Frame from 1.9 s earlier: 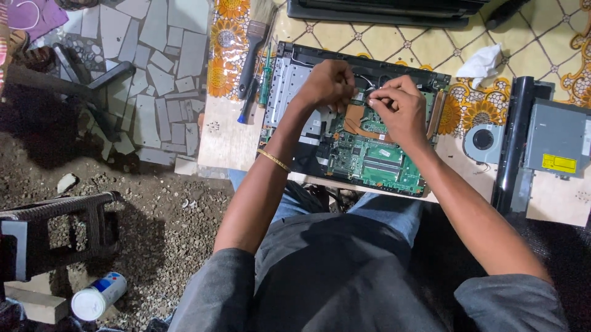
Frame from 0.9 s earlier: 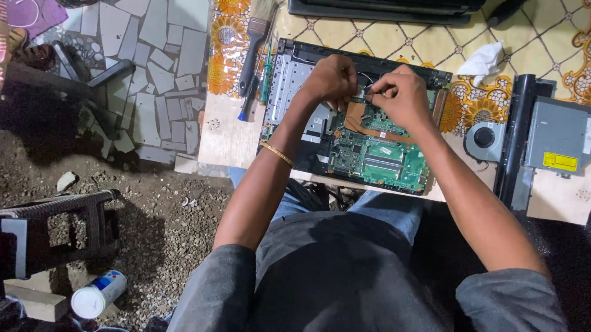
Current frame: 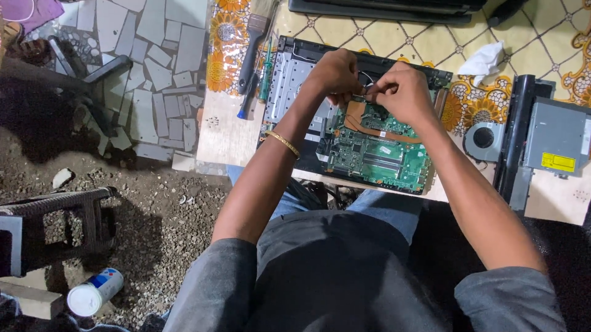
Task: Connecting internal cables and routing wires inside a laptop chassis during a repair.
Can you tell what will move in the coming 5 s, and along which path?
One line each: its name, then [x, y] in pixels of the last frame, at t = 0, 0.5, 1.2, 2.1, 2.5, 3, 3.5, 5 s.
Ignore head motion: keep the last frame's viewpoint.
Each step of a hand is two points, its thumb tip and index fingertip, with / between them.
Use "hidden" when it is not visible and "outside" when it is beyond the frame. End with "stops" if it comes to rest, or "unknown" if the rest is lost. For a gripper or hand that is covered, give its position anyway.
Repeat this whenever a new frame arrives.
left hand: [359, 93]/[351, 84] [357, 92]/[351, 86] [353, 96]/[351, 92] [351, 92]/[354, 98] [352, 89]/[354, 99] [354, 91]/[354, 98] [358, 86]/[356, 89] [356, 88]/[356, 88]

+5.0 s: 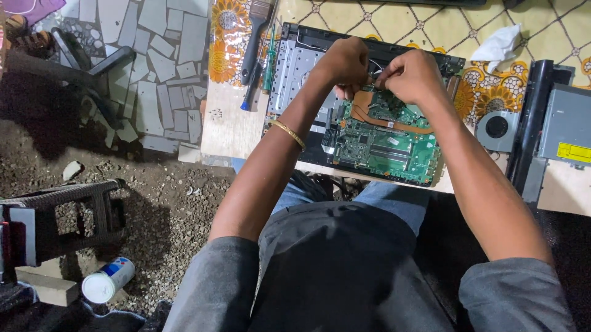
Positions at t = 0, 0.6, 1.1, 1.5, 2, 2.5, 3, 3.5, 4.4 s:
right hand: [389, 84]/[382, 82] [394, 80]/[381, 81] [392, 79]/[380, 79] [390, 84]/[386, 88] [382, 92]/[384, 83] [387, 89]/[388, 87] [381, 88]/[384, 84] stops

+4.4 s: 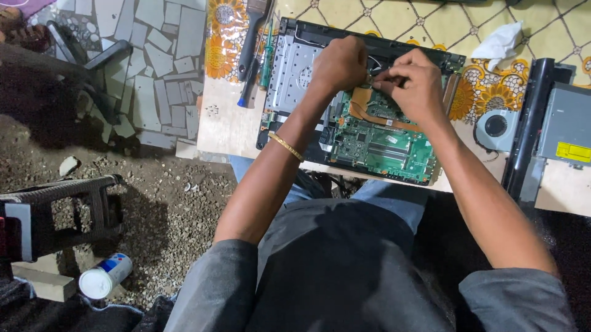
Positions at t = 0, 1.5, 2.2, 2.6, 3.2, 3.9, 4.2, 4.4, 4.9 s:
left hand: [354, 72]/[359, 73] [361, 81]/[359, 76] [360, 87]/[354, 78] [355, 83]/[358, 77] [368, 78]/[366, 66] [357, 75]/[357, 74] [343, 88]/[345, 84] stops
right hand: [377, 84]/[382, 77] [386, 86]/[382, 83] [385, 90]/[383, 84] [381, 91]/[384, 85] [382, 90]/[390, 88] [388, 79]/[391, 85] [385, 85]/[390, 82] stops

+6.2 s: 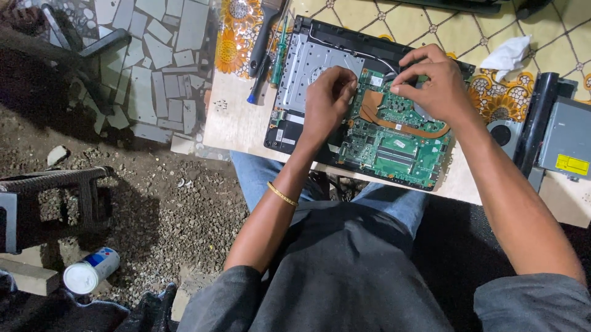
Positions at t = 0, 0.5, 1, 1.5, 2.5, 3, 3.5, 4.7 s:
left hand: [352, 86]/[354, 84] [354, 85]/[356, 83] [361, 79]/[362, 73] [377, 85]/[373, 60] [370, 76]/[368, 63] [370, 74]/[365, 65] [378, 83]/[368, 67] [373, 88]/[365, 69]

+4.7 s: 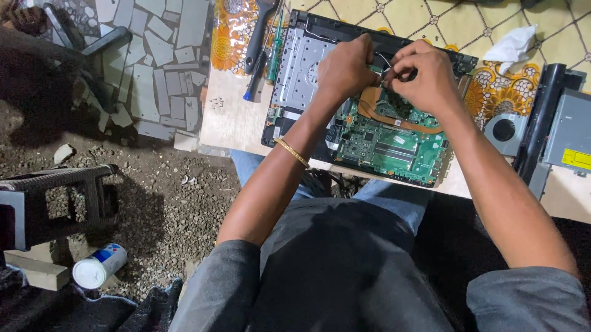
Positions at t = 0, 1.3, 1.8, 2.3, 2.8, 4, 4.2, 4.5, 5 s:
left hand: [373, 82]/[364, 63] [369, 74]/[366, 55] [361, 72]/[360, 59] [354, 74]/[361, 67] [357, 74]/[363, 68] [356, 75]/[364, 70] [357, 76]/[364, 69] [357, 75]/[364, 69] [363, 76]/[369, 71]
right hand: [392, 82]/[391, 76] [391, 83]/[392, 77] [391, 78]/[390, 72] [397, 85]/[397, 73] [400, 85]/[410, 71] [399, 89]/[401, 83] stops

